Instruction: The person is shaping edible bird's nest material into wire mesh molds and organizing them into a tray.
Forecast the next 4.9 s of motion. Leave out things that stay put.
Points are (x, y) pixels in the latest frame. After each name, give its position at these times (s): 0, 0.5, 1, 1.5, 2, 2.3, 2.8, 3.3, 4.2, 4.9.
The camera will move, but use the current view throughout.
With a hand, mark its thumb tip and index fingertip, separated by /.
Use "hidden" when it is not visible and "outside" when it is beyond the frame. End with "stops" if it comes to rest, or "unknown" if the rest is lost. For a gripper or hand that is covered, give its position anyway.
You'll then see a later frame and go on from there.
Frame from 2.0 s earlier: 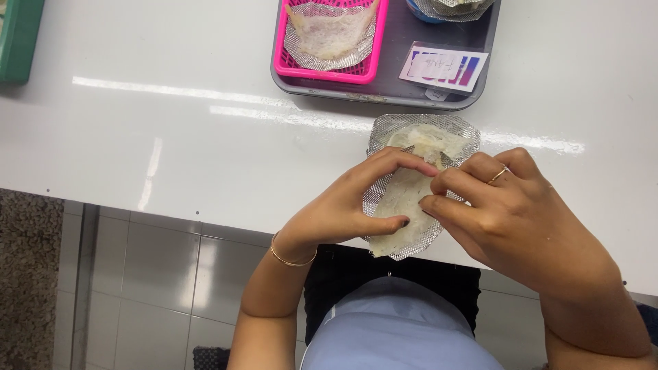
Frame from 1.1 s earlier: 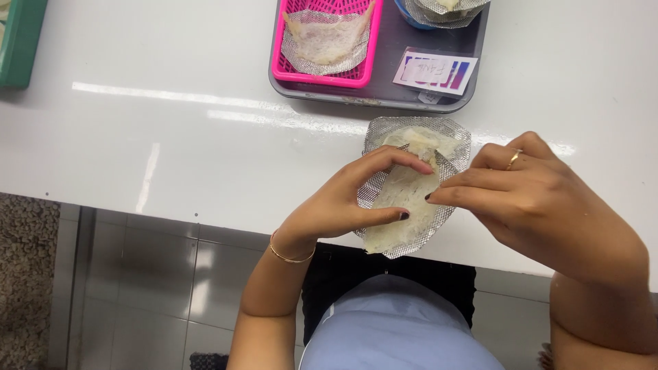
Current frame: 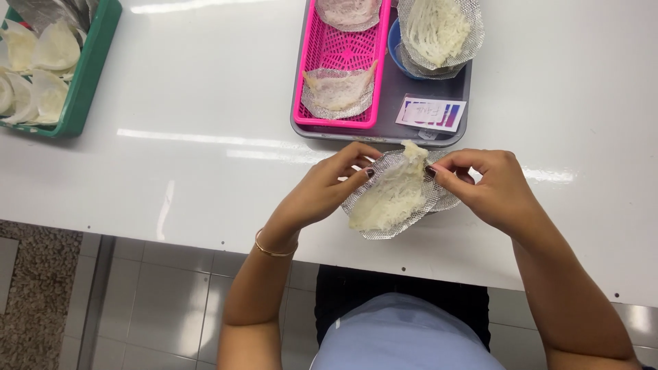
wire mesh mold with pointed bird's nest: (391, 193) (372, 180) (333, 24) (339, 29) (344, 39) (342, 47) stops
left hand: (366, 169)/(379, 154) (357, 152)/(367, 147) (325, 2)/outside (338, 10)/(343, 10) (341, 20)/(348, 19) (344, 5)/(351, 6) (318, 27)/outside outside (350, 102)/(339, 64) (354, 119)/(347, 67)
right hand: (435, 171)/(433, 178) (424, 160)/(415, 165) (521, 180)/(504, 186) (523, 207)/(507, 214) (517, 206)/(502, 212) (515, 207)/(501, 211) (500, 211)/(487, 211) (525, 222)/(509, 222) (499, 206)/(485, 202) (500, 214)/(486, 213)

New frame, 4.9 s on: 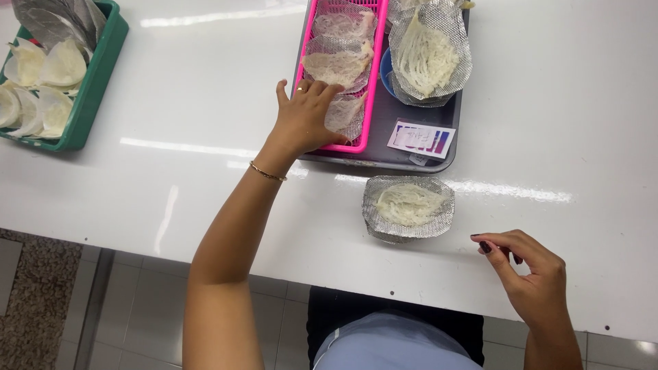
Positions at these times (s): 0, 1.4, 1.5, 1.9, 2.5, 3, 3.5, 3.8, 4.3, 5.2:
wire mesh mold with oval bird's nest: (408, 206) (412, 242) (408, 241) (417, 235) (409, 241) (408, 239) (408, 244) stops
left hand: (348, 142)/(342, 92) (385, 242)/(410, 220) (383, 240)/(410, 220) (392, 238)/(413, 212) (379, 254)/(413, 220) (386, 246)/(406, 214) (385, 245)/(408, 211) (379, 246)/(406, 212) (384, 240)/(400, 209) (384, 239)/(406, 211)
right hand: (488, 244)/(475, 242) (460, 220)/(456, 226) (457, 215)/(460, 210) (398, 240)/(405, 240) (412, 227)/(413, 233) (426, 222)/(425, 226) (407, 222)/(416, 222) (414, 209)/(415, 220) (436, 215)/(411, 221) (415, 213)/(418, 224)

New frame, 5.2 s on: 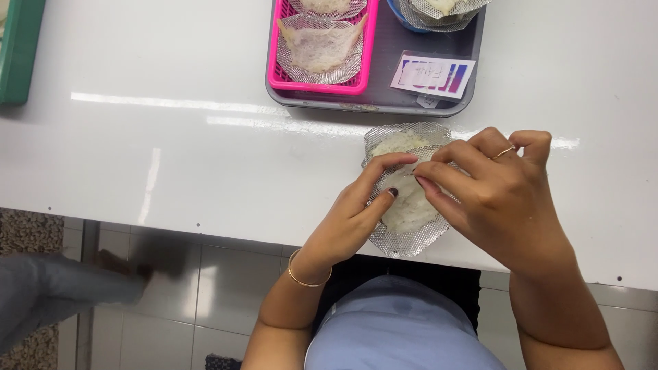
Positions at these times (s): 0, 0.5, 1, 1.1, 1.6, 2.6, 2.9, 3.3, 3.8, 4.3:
right hand: (425, 161)/(428, 175) (450, 154)/(431, 163) (418, 160)/(429, 172) (420, 168)/(426, 172) (438, 169)/(439, 172) (449, 157)/(428, 175) (430, 160)/(420, 178) (436, 164)/(423, 173) (417, 181)/(413, 186) (424, 163)/(421, 178)

